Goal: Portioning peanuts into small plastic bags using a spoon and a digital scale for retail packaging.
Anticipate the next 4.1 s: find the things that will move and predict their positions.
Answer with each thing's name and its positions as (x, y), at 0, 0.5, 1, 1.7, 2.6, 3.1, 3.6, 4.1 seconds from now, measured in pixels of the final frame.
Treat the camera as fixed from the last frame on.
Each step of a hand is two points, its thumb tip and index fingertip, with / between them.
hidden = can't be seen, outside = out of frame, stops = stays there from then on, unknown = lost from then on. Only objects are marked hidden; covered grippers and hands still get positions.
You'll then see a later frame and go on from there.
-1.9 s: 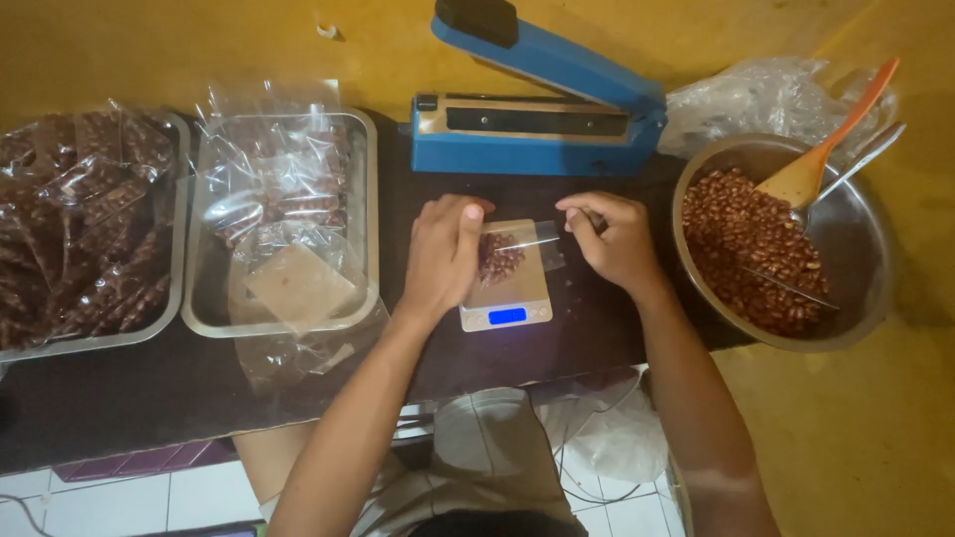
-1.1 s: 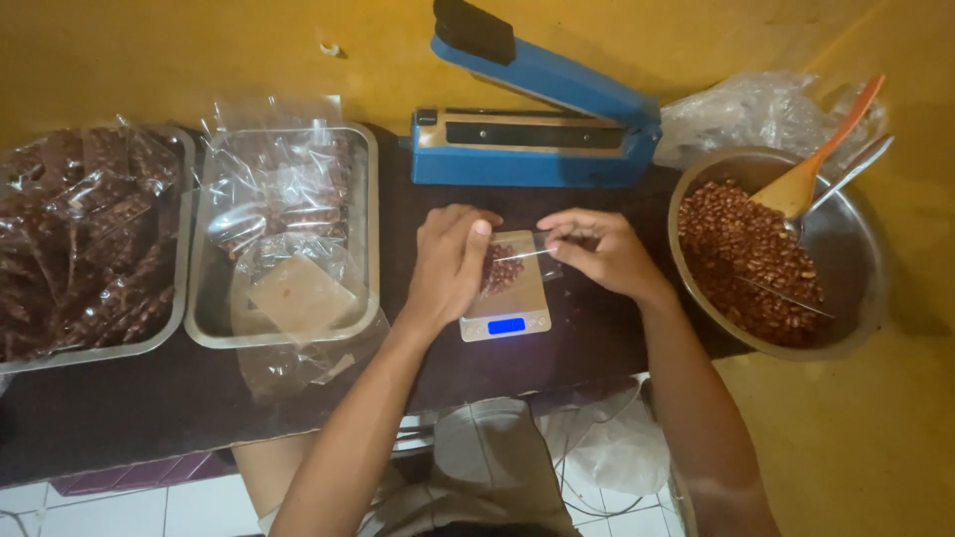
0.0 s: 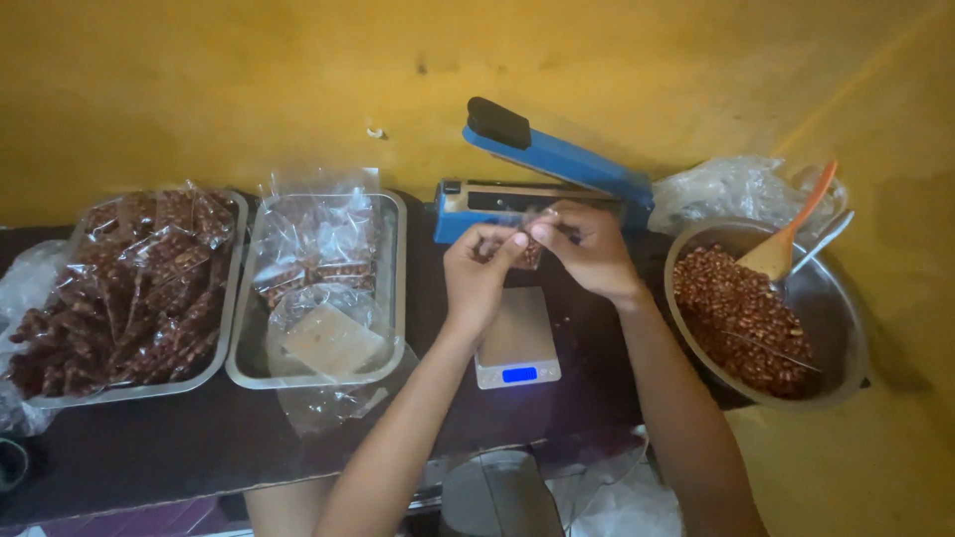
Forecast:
small clear plastic bag of peanuts: (527, 252) (528, 256) (527, 259) (520, 255) (532, 265) (540, 259) (525, 273) (516, 256)
left hand: (526, 236)/(519, 231) (518, 243)/(514, 234) (525, 262)/(521, 256) (527, 269)/(508, 241) (523, 267)/(508, 238) (448, 243)/(465, 229) (541, 289)/(541, 255) (509, 257)/(513, 251)
right hand: (532, 223)/(527, 227) (541, 234)/(538, 243) (533, 248)/(539, 259) (537, 242)/(534, 245) (543, 252)/(539, 245) (546, 251)/(550, 255) (535, 278)/(541, 286) (527, 259)/(524, 251)

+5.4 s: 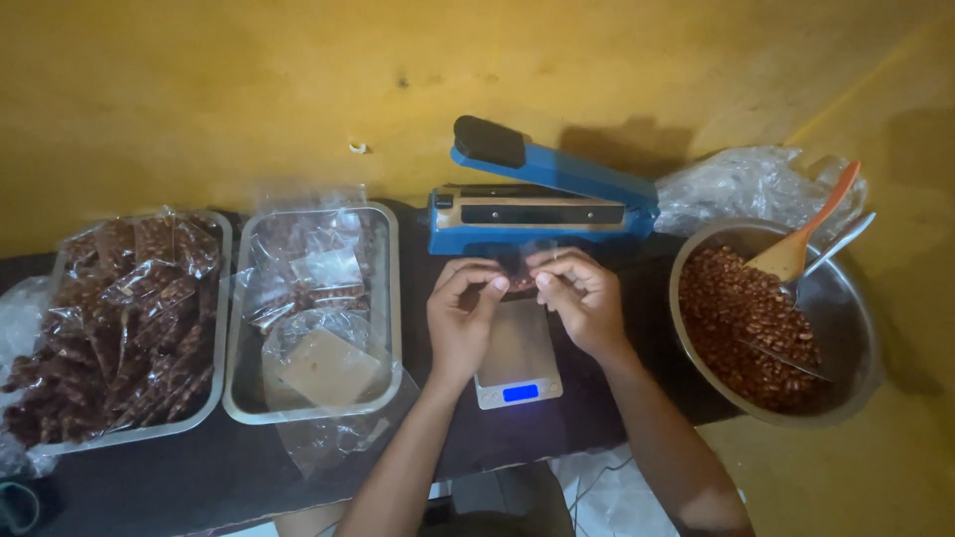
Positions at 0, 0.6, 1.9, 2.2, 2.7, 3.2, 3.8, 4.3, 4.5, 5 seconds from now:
left hand: (503, 278)/(505, 279) (505, 279)/(505, 280) (503, 281)/(503, 281) (497, 278)/(499, 272) (518, 290)/(510, 288) (506, 283)/(501, 267) (496, 277)/(475, 243) (505, 284)/(498, 254) (506, 283)/(491, 247) (499, 280)/(497, 253)
right hand: (541, 273)/(533, 274) (532, 276)/(529, 277) (535, 277)/(531, 280) (525, 287)/(526, 278) (533, 285)/(529, 282) (529, 282)/(526, 281) (539, 276)/(521, 280) stops

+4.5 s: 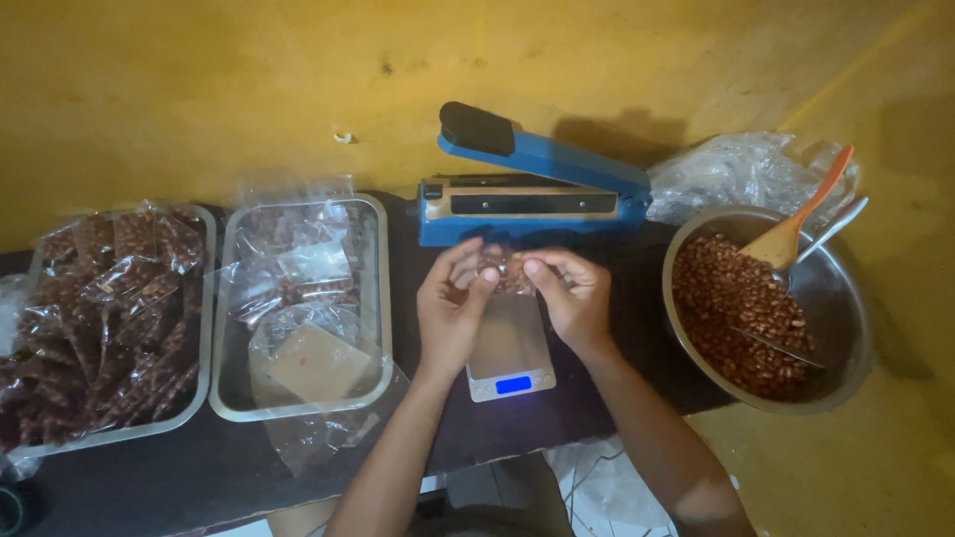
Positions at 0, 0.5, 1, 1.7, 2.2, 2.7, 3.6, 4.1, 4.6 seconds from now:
small clear plastic bag of peanuts: (509, 273) (507, 275) (507, 271) (508, 259) (509, 248) (501, 272) (513, 286) (518, 297) (506, 325)
left hand: (496, 273)/(479, 236) (488, 270)/(485, 242) (486, 275)/(467, 228) (520, 286)/(485, 241) (508, 282)/(465, 234) (478, 265)/(484, 256) (526, 295)/(518, 279) (518, 294)/(510, 291) (487, 292)/(479, 279)
right hand: (526, 259)/(523, 255) (532, 260)/(526, 260) (532, 260)/(526, 261) (538, 258)/(536, 258) (539, 255)/(535, 252) (525, 267)/(523, 264) (559, 265)/(548, 248) (532, 293)/(533, 274) (524, 315)/(522, 300)

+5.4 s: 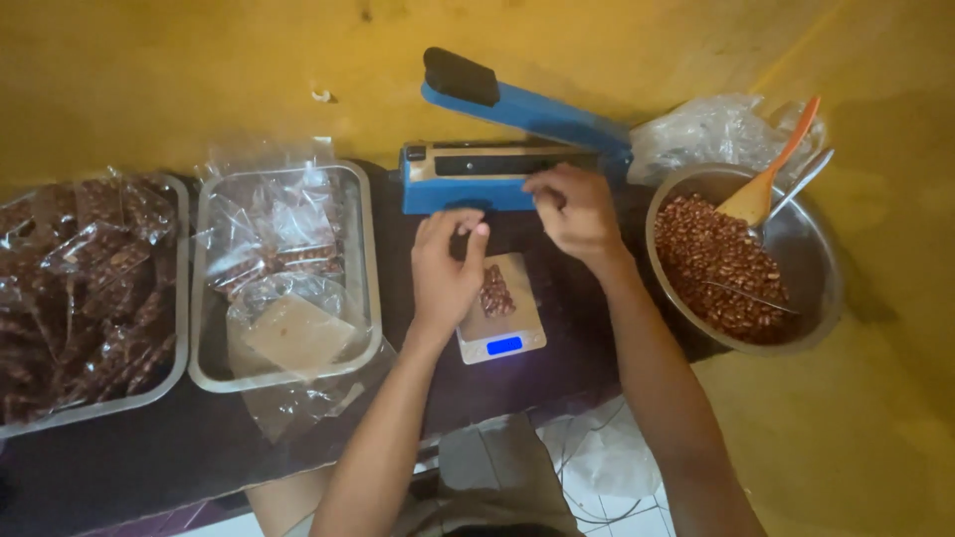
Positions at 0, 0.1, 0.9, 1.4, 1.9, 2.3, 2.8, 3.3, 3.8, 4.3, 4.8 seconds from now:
left hand: (483, 226)/(484, 217) (480, 227)/(480, 219) (456, 222)/(462, 222) (457, 222)/(465, 224) (462, 226)/(471, 229) (469, 229)/(476, 233) (473, 233)/(480, 234) (492, 272)/(502, 275) (470, 256)/(495, 250) (447, 233)/(468, 223) (440, 224)/(458, 225)
right hand: (538, 186)/(521, 185) (544, 199)/(530, 196) (565, 221)/(546, 226) (560, 227)/(543, 232) (538, 253)/(545, 261) (537, 248)/(551, 262) (533, 252)/(545, 265) (535, 254)/(550, 266) (537, 242)/(549, 260) (534, 230)/(541, 251) (532, 229)/(541, 251)

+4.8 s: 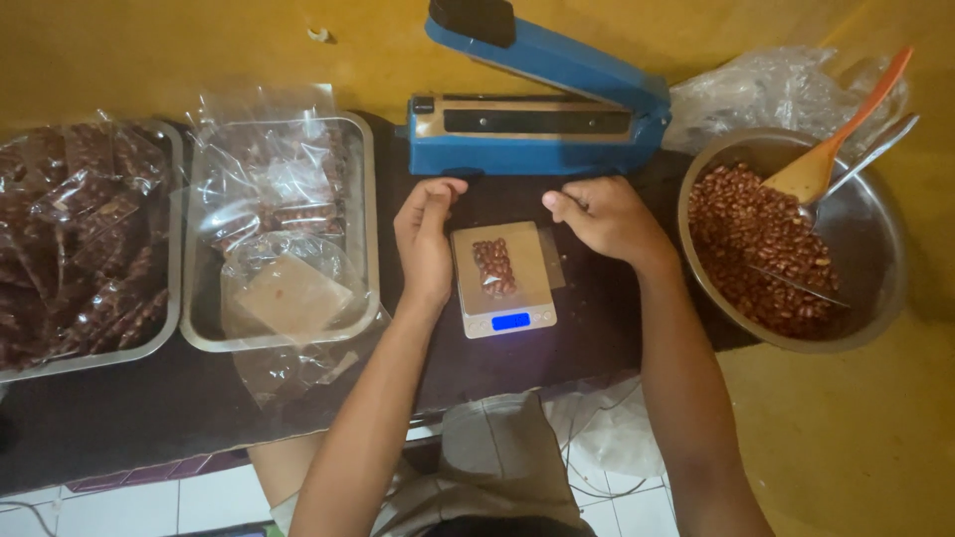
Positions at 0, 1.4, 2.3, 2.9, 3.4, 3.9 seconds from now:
small clear plastic bag of peanuts: (495, 267) (495, 267) (495, 267) (495, 267) (514, 265) (514, 226)
left hand: (445, 186)/(465, 188) (482, 199)/(489, 202) (488, 201)/(494, 205) (499, 209)/(502, 211) (507, 230)/(512, 211) (497, 219)/(504, 200)
right hand: (548, 196)/(557, 222) (554, 200)/(560, 213) (546, 191)/(571, 229) (548, 214)/(551, 232) (548, 218)/(555, 233) (544, 234)/(537, 188)

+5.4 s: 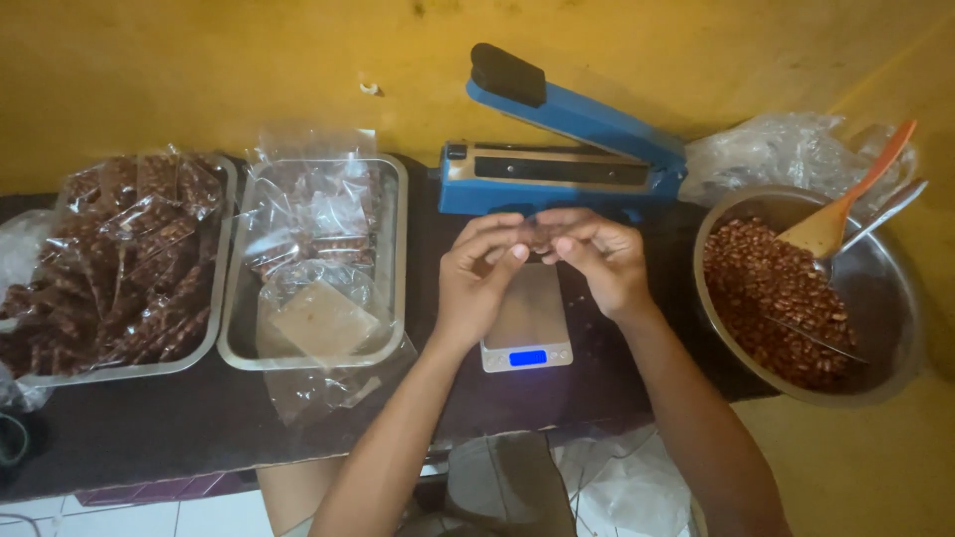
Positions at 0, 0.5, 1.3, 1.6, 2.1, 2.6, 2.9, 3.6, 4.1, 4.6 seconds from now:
small clear plastic bag of peanuts: (539, 239) (542, 240) (538, 251) (484, 298) (359, 340) (309, 289) (313, 274) (346, 253) (321, 268) (346, 235)
left hand: (528, 249)/(530, 231) (525, 247)/(528, 222) (513, 250)/(516, 224) (514, 277)/(506, 264) (361, 329)/(360, 322) (295, 275)/(299, 251) (312, 270)/(302, 268) (280, 298)/(281, 289) (323, 268)/(321, 256) (245, 285)/(256, 248)
right hand: (556, 238)/(550, 240) (559, 236)/(560, 240) (559, 232)/(561, 239) (530, 285)/(535, 266) (392, 310)/(397, 309) (350, 265)/(344, 268) (348, 247)/(343, 256) (379, 236)/(377, 239) (350, 251)/(344, 247) (381, 227)/(377, 217)

